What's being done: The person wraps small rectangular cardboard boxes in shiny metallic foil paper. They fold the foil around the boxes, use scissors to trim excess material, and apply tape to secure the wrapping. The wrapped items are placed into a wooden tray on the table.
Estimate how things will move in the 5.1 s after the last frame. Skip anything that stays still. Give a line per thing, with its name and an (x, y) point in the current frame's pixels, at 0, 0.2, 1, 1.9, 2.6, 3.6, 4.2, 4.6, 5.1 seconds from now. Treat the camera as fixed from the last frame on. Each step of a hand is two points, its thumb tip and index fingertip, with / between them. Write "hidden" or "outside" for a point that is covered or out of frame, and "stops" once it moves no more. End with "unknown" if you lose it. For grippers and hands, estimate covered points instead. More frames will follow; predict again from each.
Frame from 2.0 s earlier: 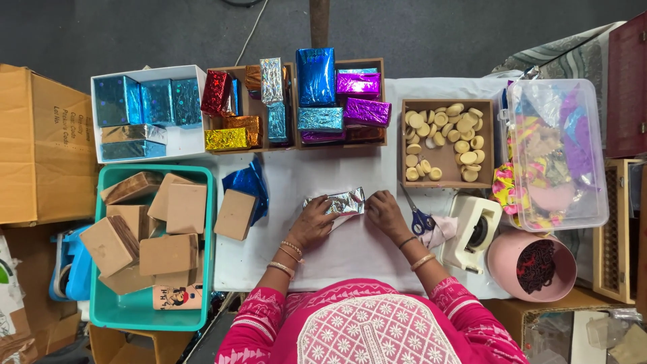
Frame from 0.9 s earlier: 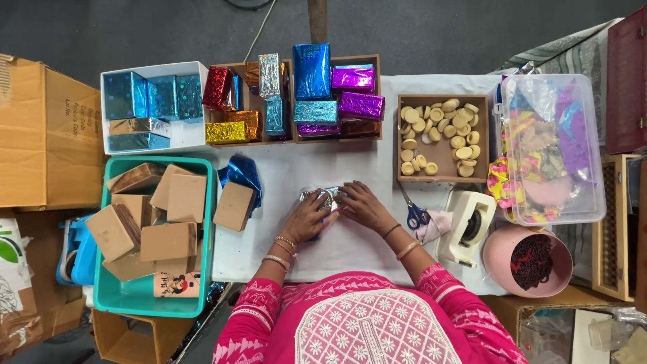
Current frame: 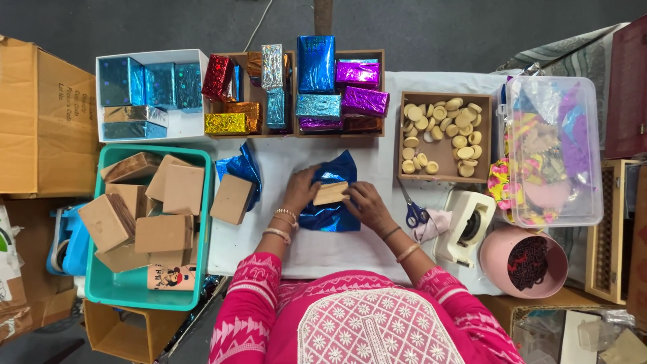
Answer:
left hand: (322, 184)/(321, 166) (315, 172)/(315, 154) (313, 162)/(314, 151) (320, 199)/(329, 194) (315, 211)/(329, 201) (315, 212)/(322, 203) (301, 184)/(292, 177) (296, 186)/(294, 178) (322, 202)/(320, 191)
right hand: (344, 202)/(345, 193) (336, 207)/(330, 180) (339, 203)/(332, 181) (356, 183)/(354, 178) (356, 183)/(351, 178) (331, 204)/(327, 188) (332, 201)/(323, 187) (331, 199)/(322, 186) (337, 200)/(335, 188)

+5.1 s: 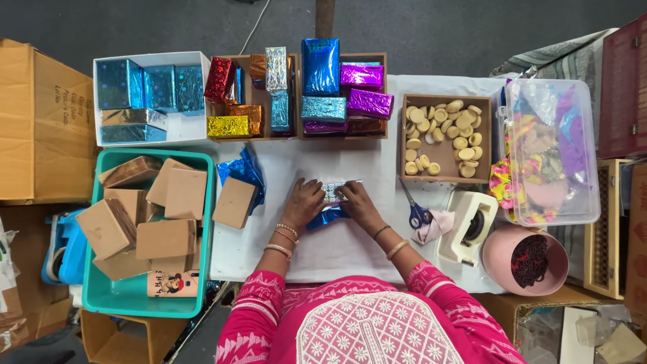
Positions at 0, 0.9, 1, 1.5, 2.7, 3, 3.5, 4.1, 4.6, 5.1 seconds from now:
left hand: (325, 204)/(323, 194) (320, 201)/(324, 194) (319, 201)/(324, 194) (320, 203)/(325, 197) (320, 219)/(317, 201) (314, 194)/(311, 192) (327, 213)/(331, 203) (325, 206)/(332, 191) (325, 203)/(333, 188) (325, 202)/(333, 185)
right hand: (340, 203)/(338, 191) (348, 210)/(346, 203) (348, 208)/(346, 201) (344, 205)/(340, 197) (344, 194)/(346, 191) (344, 193)/(346, 189) (342, 191)/(345, 185) (348, 187)/(352, 182) (356, 193)/(361, 180) (358, 189)/(362, 178)

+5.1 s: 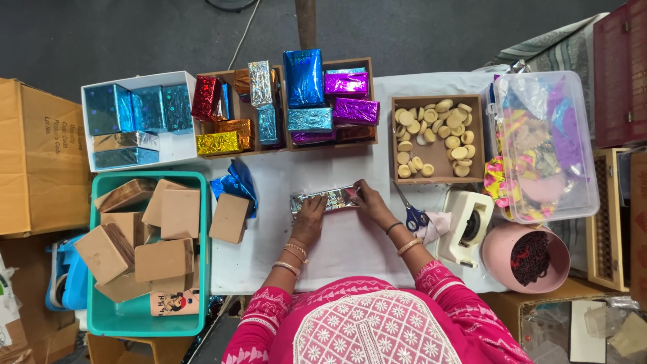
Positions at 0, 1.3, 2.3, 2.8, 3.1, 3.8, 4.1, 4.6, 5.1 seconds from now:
right hand: (353, 197)/(356, 186) (471, 247)/(473, 250) (474, 251)/(478, 250) (472, 255)/(480, 257) (472, 255)/(475, 256) (374, 224)/(378, 222) (339, 194)/(344, 194) (333, 191)/(337, 191) (333, 191)/(343, 186)

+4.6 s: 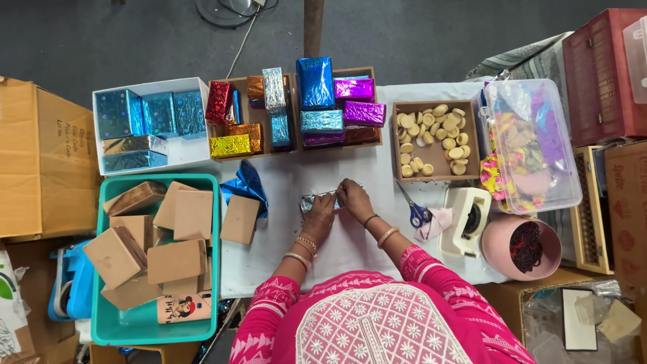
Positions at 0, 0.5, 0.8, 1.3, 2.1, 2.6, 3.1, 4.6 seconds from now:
silver and blue foil wrapper: (328, 201) (328, 200) (329, 200) (335, 197) (341, 187) stops
left hand: (331, 213)/(335, 194) (331, 212)/(334, 194) (330, 210)/(335, 194) (333, 210)/(335, 191) (343, 198)/(331, 176) (345, 184)/(340, 177) (344, 182)/(339, 178) (336, 187)/(332, 184)
right hand: (338, 188)/(342, 189) (337, 189)/(346, 184) (339, 187)/(344, 185) (367, 206)/(373, 207) (345, 195)/(344, 176) (346, 195)/(350, 175) (349, 188)/(354, 173) (345, 189)/(343, 176)

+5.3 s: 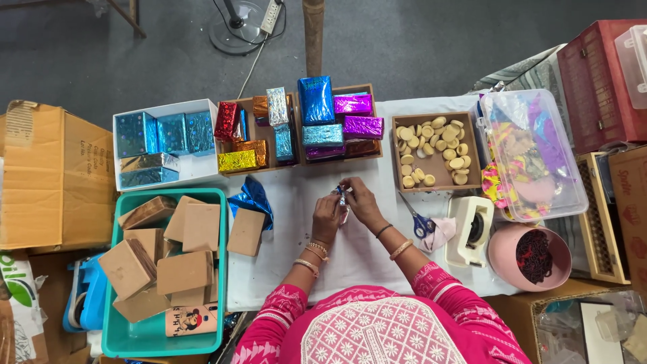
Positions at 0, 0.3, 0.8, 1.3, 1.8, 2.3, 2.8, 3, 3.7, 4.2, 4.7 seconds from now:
right hand: (345, 192)/(343, 182) (341, 188)/(340, 184) (341, 189)/(337, 184) (345, 190)/(341, 180) (347, 185)/(344, 179) (342, 192)/(340, 187) (342, 194)/(337, 183) (340, 193)/(337, 183) (341, 198)/(340, 194) (345, 203)/(340, 195) (350, 198)/(347, 189)

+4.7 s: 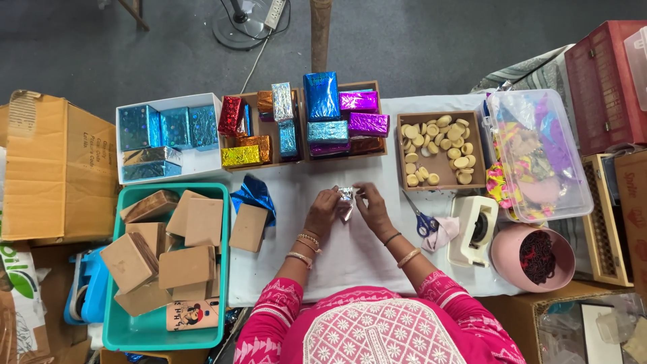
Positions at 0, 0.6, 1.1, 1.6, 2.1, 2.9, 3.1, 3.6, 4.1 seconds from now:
right hand: (354, 197)/(351, 188) (348, 196)/(346, 186) (344, 195)/(343, 184) (346, 189)/(342, 179) (346, 185)/(343, 179) (353, 204)/(344, 193) (355, 204)/(344, 194) (365, 202)/(366, 195) (462, 218)/(469, 210)

